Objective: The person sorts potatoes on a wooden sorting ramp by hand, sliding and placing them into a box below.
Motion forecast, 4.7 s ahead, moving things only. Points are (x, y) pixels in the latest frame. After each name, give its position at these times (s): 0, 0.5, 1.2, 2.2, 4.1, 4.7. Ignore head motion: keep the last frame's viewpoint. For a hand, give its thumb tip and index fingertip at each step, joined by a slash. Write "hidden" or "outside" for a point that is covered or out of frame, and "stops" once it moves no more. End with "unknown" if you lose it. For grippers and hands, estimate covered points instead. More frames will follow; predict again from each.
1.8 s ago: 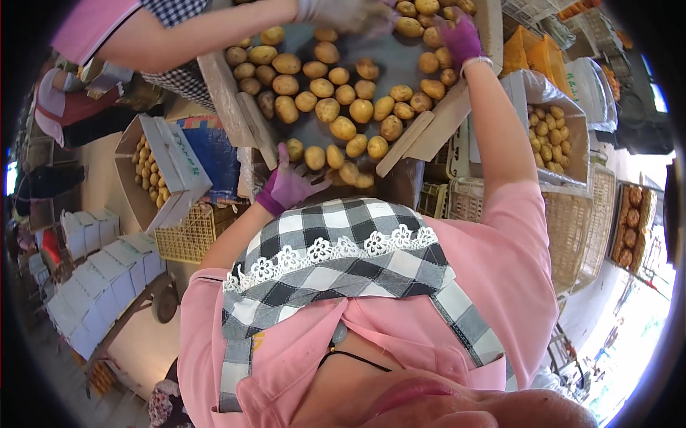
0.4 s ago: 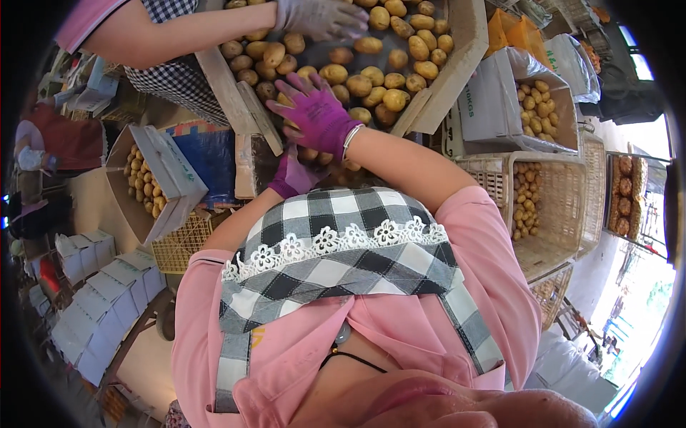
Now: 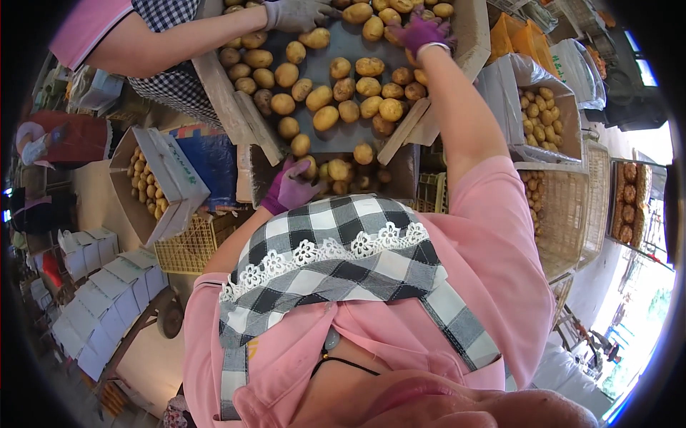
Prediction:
left hand: (312, 167)/(318, 156) (297, 146)/(322, 148) (291, 139)/(325, 142) (295, 146)/(330, 146) (294, 145)/(321, 146) (291, 138)/(329, 149)
right hand: (397, 17)/(420, 11) (302, 146)/(291, 121) (303, 135)/(303, 110) (321, 119)/(313, 103) (324, 106)/(314, 90) (438, 112)/(441, 92)

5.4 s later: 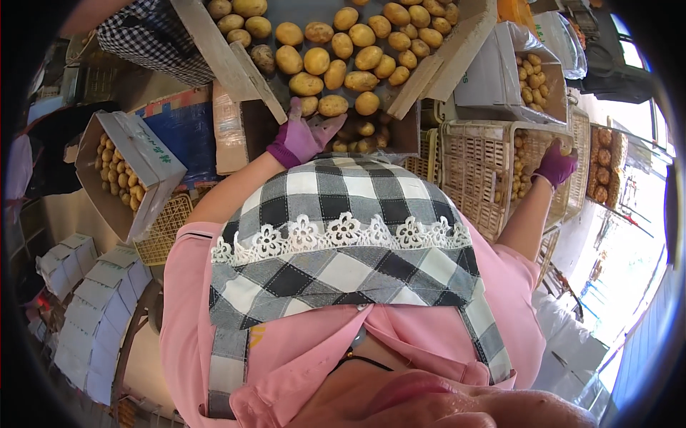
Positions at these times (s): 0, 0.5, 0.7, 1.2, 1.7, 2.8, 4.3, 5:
left hand: (296, 99)/(337, 104) (308, 118)/(311, 107) (315, 139)/(291, 103) (286, 95)/(323, 109) (295, 95)/(316, 105) (284, 102)/(316, 105) (285, 93)/(331, 106) (289, 103)/(339, 106)
right hand: (554, 119)/(569, 122) (303, 87)/(301, 43) (369, 81)/(365, 67) (435, 32)/(443, 22) (332, 26)/(349, 7) (338, 72)/(334, 47) (472, 105)/(467, 87) (417, 31)/(414, 11)

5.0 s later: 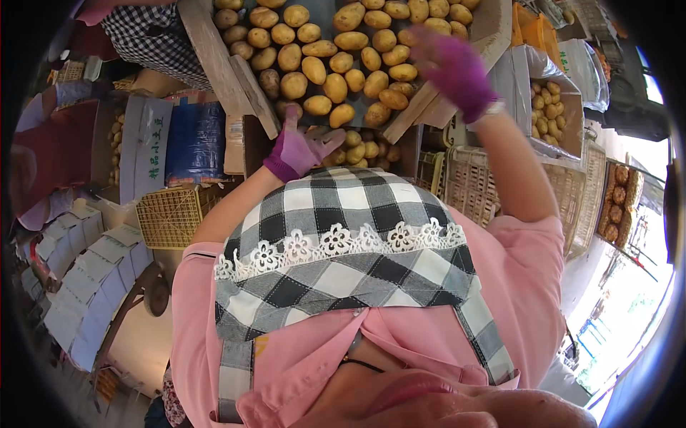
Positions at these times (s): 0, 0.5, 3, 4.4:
left hand: (297, 111)/(343, 122) (307, 101)/(345, 113) (280, 110)/(320, 118) (313, 68)/(326, 83)
right hand: (430, 53)/(429, 32) (419, 74)/(426, 63) (362, 20)/(378, 7) (416, 24)/(436, 14)

